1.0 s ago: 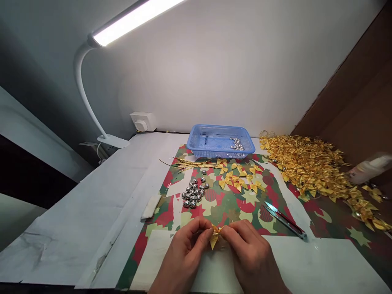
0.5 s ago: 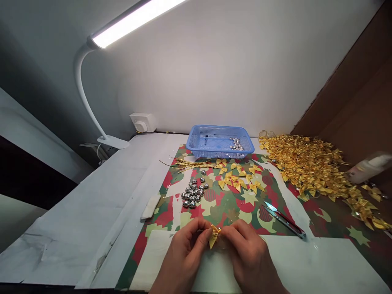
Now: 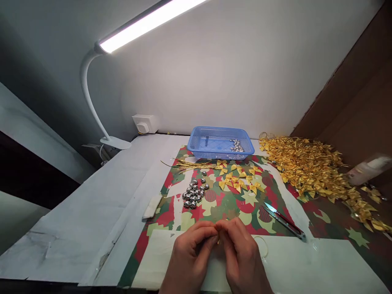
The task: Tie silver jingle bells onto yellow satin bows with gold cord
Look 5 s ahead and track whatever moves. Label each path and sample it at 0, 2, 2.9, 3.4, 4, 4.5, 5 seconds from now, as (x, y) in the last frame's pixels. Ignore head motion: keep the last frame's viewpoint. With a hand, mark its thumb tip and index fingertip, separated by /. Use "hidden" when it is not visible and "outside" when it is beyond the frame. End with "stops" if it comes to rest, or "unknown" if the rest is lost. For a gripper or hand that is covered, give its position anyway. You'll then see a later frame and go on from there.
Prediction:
thin gold thread: (265, 245) (269, 244) (277, 232) (279, 236) (282, 233) stops
left hand: (217, 234)/(224, 245) (213, 223)/(208, 239) (216, 229)/(209, 245) (211, 226)/(206, 242) (217, 235)/(215, 237) (222, 230)/(209, 240) (223, 239)/(220, 244)

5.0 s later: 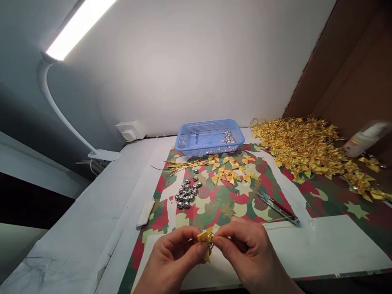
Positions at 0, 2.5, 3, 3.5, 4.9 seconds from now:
yellow satin bow with bell and gold loop: (206, 240) hidden (218, 233) (212, 229) (217, 227)
thin gold thread: (272, 222) (238, 248) (233, 234) (226, 261) (219, 272)
right hand: (215, 239)/(212, 250) (247, 235)/(233, 226) (231, 256)/(229, 270) unknown

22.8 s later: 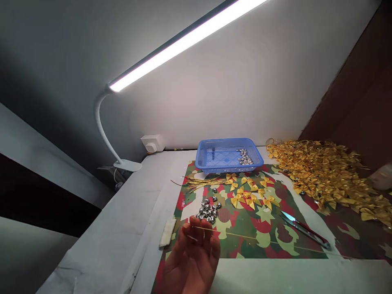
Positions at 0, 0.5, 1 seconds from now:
left hand: (193, 231)/(187, 227) (170, 239)/(171, 226) (170, 241)/(170, 227)

